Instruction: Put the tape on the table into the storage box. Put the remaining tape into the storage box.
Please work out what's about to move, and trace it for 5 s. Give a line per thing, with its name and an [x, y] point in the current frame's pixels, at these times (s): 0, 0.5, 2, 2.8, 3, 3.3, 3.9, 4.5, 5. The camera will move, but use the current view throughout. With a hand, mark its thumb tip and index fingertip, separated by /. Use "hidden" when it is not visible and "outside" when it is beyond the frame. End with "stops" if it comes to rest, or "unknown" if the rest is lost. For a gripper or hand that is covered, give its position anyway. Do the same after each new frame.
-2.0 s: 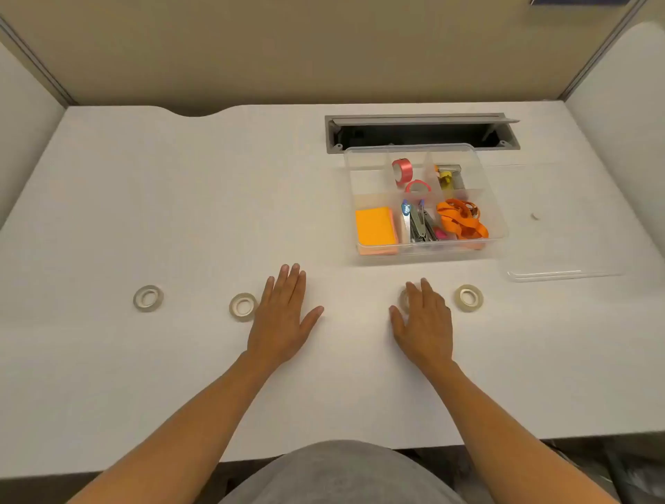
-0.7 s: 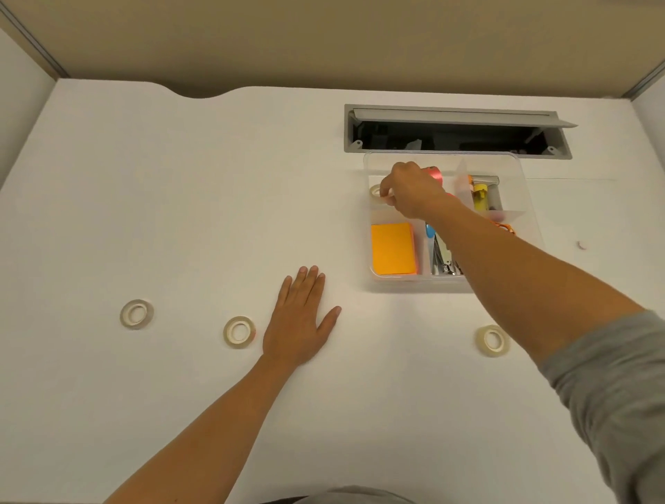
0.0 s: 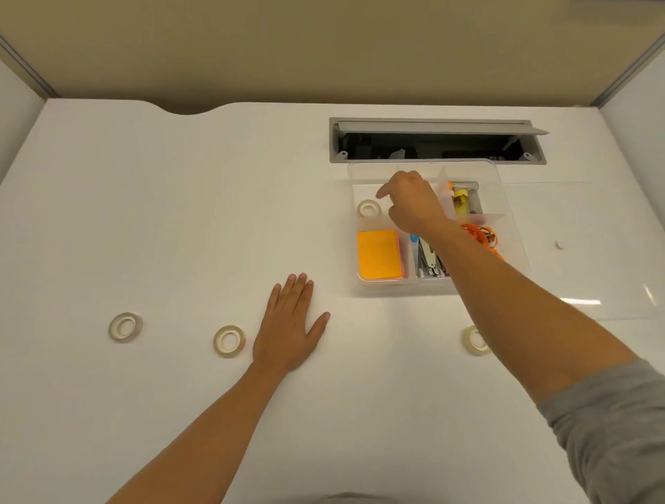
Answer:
clear tape roll: [476, 340] [476, 340] [382, 193] [369, 208] stops
clear tape roll: [229, 341] [229, 341] [229, 341] [229, 341] [229, 341] [229, 341] [229, 341] [228, 342] [261, 330]
clear tape roll: [125, 327] [125, 327] [125, 327] [125, 327] [125, 327] [125, 327] [125, 327] [125, 327] [150, 317]
left hand: [323, 313]/[307, 281] [324, 313]/[307, 282] [323, 312]/[308, 280] [323, 311]/[308, 279] [323, 310]/[308, 279] [323, 311]/[308, 279] [292, 317]/[291, 300] [148, 349]/[119, 319] [151, 327]/[145, 306]
right hand: [392, 204]/[380, 194] [488, 309]/[497, 297] [386, 182]/[387, 179] [370, 199]/[365, 192] [371, 203]/[365, 196] [370, 202]/[363, 188] [308, 264]/[306, 249] [219, 365]/[218, 322] [247, 347]/[250, 314]

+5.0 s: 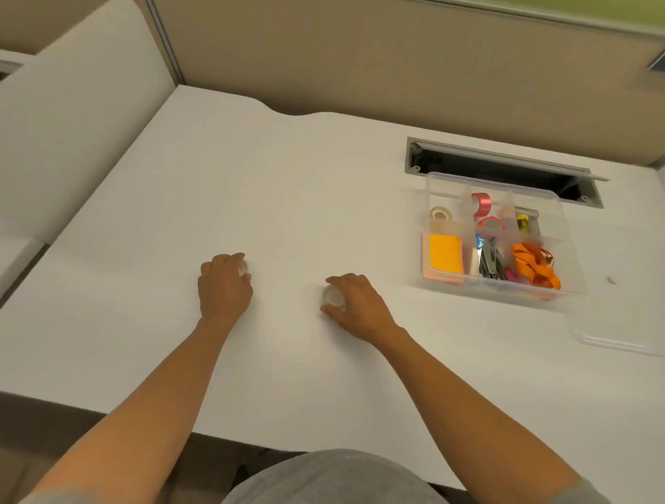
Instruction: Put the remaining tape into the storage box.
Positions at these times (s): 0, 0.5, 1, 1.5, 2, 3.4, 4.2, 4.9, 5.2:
clear tape roll: [334, 297] [431, 263] [496, 227] [485, 241] [487, 235] [483, 227] [436, 198] stops
clear tape roll: [241, 267] [358, 243] [455, 201] [446, 214] hidden [441, 203] hidden hidden hidden
left hand: [243, 274]/[239, 257] [368, 252]/[356, 245] [462, 212]/[453, 210] [452, 217]/[441, 212] [446, 209]/[447, 200] [440, 194]/[435, 190] [430, 188]/[423, 176] stops
right hand: [324, 306]/[329, 279] [424, 270]/[430, 269] [492, 233]/[492, 232] [484, 248]/[484, 241] [484, 244]/[485, 236] [481, 237]/[482, 231] [445, 206]/[441, 196] [440, 208]/[437, 198] [438, 209]/[436, 197]

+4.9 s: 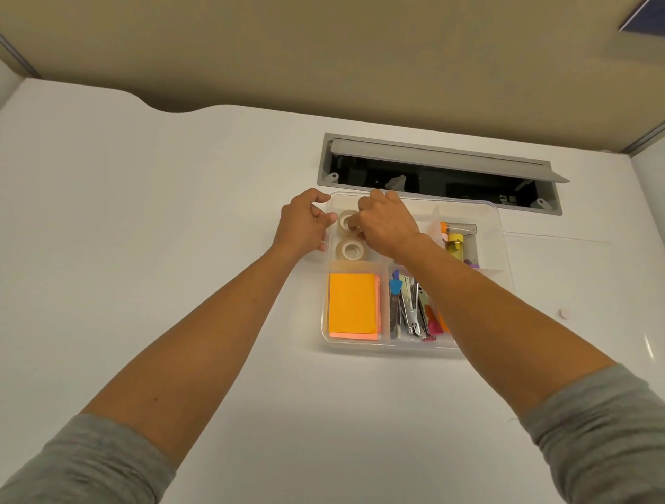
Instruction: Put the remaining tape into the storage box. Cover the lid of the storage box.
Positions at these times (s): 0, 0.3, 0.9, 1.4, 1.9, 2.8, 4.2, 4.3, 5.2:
clear plastic box lid: [572, 313] [572, 313] [572, 313] [572, 313] [572, 313] [574, 322] [629, 249] [596, 212] [416, 275]
left hand: [334, 213]/[327, 196] [334, 213]/[327, 195] [333, 214]/[325, 196] [332, 214]/[325, 196] [334, 212]/[328, 196] [327, 298]/[321, 277] [323, 277]/[318, 265] [329, 266]/[326, 258] [310, 326]/[319, 299]
right hand: [352, 235]/[350, 220] [350, 237]/[349, 220] [355, 246]/[366, 231] [351, 245]/[364, 233] [425, 231]/[426, 234] [555, 415]/[564, 411] [628, 373]/[652, 385] [636, 361]/[657, 377] [576, 334]/[582, 309]

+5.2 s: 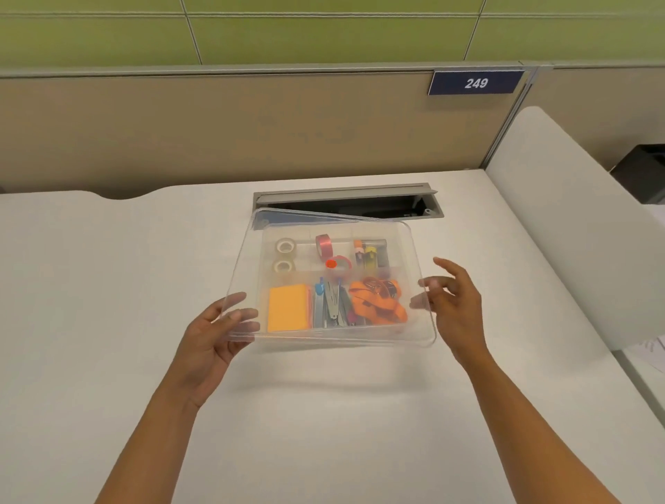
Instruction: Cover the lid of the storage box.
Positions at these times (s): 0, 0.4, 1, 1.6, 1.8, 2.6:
left hand: [237, 313]/[245, 296] [266, 314]/[260, 298] [265, 310]/[256, 303] [274, 301]/[243, 271] [286, 263]/[262, 242] [293, 236]/[268, 219]
right hand: [435, 281]/[432, 262] [419, 290]/[423, 282] [405, 292]/[414, 280] [398, 274]/[414, 264] [381, 250]/[395, 236] [372, 229]/[386, 216]

